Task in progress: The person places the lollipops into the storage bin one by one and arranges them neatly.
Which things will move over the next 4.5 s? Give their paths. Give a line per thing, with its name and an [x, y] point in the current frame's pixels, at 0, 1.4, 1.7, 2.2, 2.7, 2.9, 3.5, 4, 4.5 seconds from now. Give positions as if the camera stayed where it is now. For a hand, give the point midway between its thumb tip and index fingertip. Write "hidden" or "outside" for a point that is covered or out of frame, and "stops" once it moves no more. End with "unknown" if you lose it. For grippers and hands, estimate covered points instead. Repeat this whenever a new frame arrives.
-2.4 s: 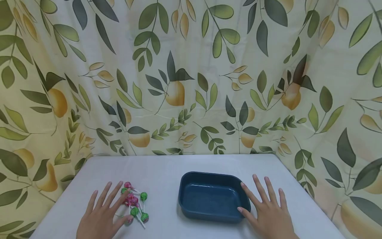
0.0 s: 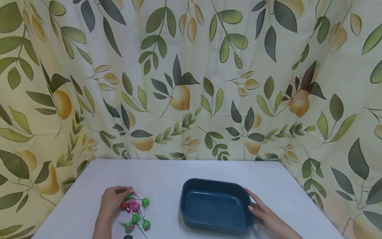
pink lollipop: [130, 190] [133, 186] [136, 182] [149, 174] [170, 177] [176, 179] [190, 185] [195, 188] [195, 190]
left hand: [137, 189] [141, 186] [144, 181] [157, 174] [178, 177] [183, 180] [199, 186] [202, 188] [203, 190]

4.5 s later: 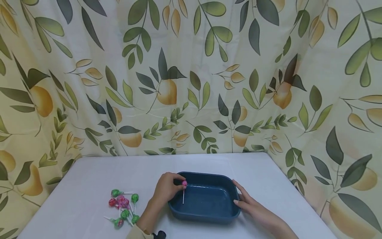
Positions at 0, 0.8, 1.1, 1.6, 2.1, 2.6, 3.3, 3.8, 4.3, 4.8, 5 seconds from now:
left hand: [192, 183] [191, 184] [192, 184] [192, 182] [182, 180] [158, 184] [132, 184] [126, 184] [123, 186] [123, 189] [124, 190]

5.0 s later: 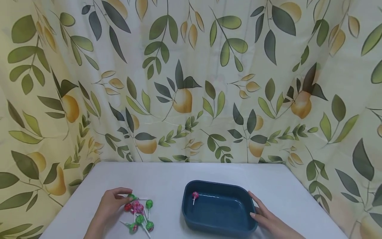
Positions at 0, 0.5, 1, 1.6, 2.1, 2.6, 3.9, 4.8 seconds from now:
green lollipop: [131, 197] [131, 197] [131, 197] [131, 197] [131, 197] [131, 196] [136, 183] [150, 182]
left hand: [138, 195] [137, 194] [139, 195] [138, 195] [138, 196] [138, 195] [142, 182] [157, 182]

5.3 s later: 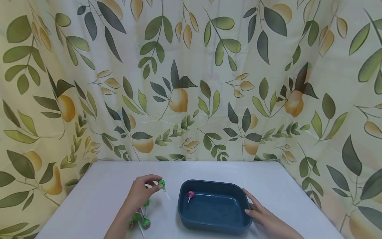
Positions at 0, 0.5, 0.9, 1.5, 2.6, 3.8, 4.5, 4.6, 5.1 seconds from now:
green lollipop: [162, 183] [174, 183] [182, 185] [190, 184] [197, 189] [196, 195] stops
left hand: [169, 182] [182, 183] [190, 183] [198, 183] [204, 188] [205, 194] stops

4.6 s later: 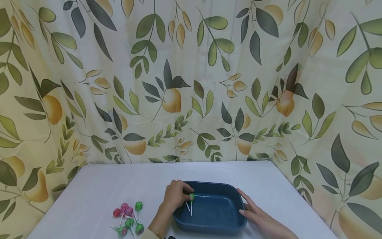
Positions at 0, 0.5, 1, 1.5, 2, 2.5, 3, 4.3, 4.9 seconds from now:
left hand: [200, 195] [200, 195] [201, 192] [199, 187] [193, 184] [181, 188] [163, 195] [124, 203] [128, 209]

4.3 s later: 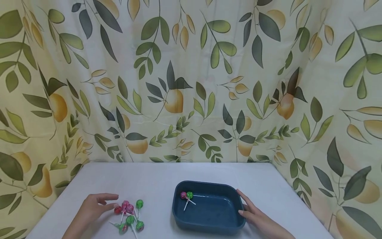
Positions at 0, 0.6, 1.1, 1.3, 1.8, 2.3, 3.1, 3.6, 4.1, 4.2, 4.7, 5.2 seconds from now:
pink lollipop: [125, 204] [125, 204] [125, 204] [126, 204] [126, 205] [126, 206] [121, 198] [137, 189] [151, 186] [153, 186] [165, 186] [181, 188]
left hand: [126, 200] [129, 206] [132, 206] [131, 205] [133, 203] [134, 205] [130, 198] [146, 189] [160, 185] [162, 185] [174, 186] [189, 187]

